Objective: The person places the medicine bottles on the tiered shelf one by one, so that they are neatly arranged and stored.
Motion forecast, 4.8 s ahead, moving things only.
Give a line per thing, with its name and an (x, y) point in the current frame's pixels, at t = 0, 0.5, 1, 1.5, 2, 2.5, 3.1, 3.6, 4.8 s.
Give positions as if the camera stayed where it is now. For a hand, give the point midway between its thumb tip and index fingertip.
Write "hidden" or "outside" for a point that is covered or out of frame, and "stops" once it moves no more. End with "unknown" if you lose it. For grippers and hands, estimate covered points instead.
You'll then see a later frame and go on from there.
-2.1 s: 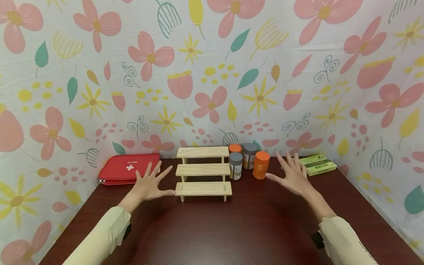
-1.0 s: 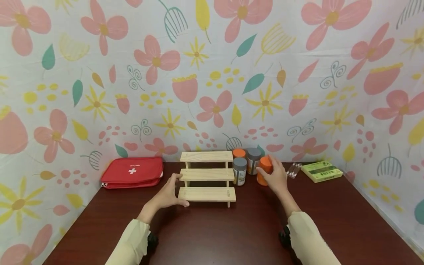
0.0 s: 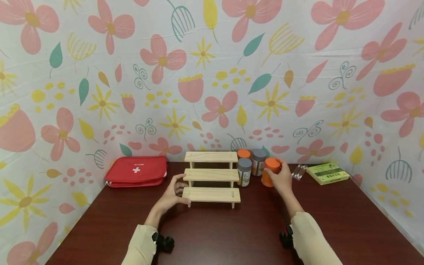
orange medicine bottle: (270, 172) (270, 171) (272, 163) (270, 152) (256, 139) (235, 136) (206, 143) (199, 144) (199, 145)
right hand: (279, 163) (278, 161) (281, 153) (280, 141) (267, 127) (243, 124) (212, 132) (206, 135) (215, 138)

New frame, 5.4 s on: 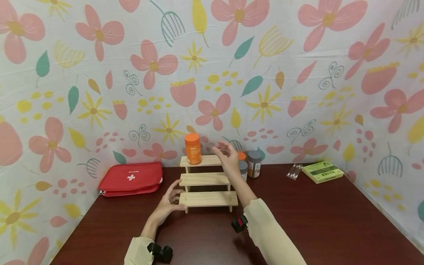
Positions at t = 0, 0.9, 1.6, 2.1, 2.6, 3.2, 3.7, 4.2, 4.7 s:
gray-capped medicine bottle with white label: (243, 171) (243, 171) (243, 171) (240, 175) (240, 175) (241, 175) (243, 173) (248, 168) (244, 156)
right hand: (222, 145) (246, 155) (250, 162) (248, 165) (248, 166) (249, 165) (252, 163) (259, 158) (255, 145)

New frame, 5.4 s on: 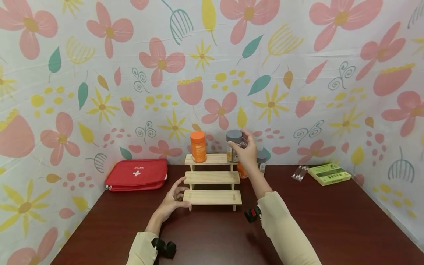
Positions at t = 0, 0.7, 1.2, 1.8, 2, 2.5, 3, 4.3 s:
gray-capped medicine bottle with white label: (233, 146) (224, 147) stops
right hand: (243, 135) (233, 136) (231, 136) (231, 136) (234, 137) (243, 138) (252, 142) (267, 150)

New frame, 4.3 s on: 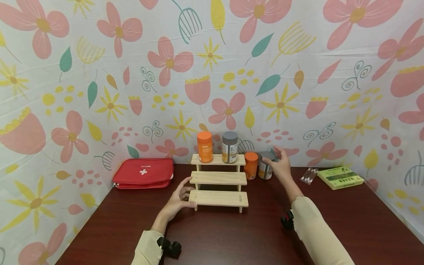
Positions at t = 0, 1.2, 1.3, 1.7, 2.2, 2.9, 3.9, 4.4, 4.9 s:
gray-capped medicine bottle with white label: (266, 166) (266, 166) (267, 167) (267, 167) (268, 165) (259, 158) (222, 162) (212, 167) (209, 166)
right hand: (275, 151) (276, 156) (277, 157) (276, 157) (277, 154) (267, 145) (230, 150) (220, 155) (216, 154)

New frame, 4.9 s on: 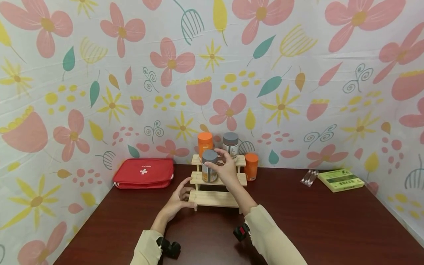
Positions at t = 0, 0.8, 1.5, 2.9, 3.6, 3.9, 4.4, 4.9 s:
right hand: (217, 155) (216, 156) (225, 157) (254, 156) (266, 158) (263, 158) stops

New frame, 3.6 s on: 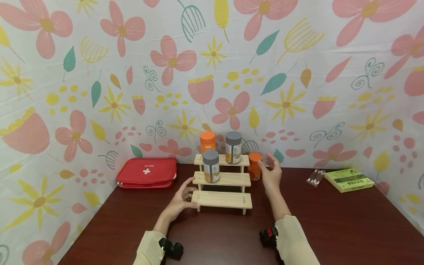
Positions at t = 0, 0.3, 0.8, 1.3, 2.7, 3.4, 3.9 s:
orange medicine bottle: (254, 166) (255, 166) (255, 166) (258, 167) (264, 158) (251, 160) (242, 162)
right hand: (270, 157) (267, 158) (263, 160) (266, 161) (279, 147) (264, 149) (252, 151)

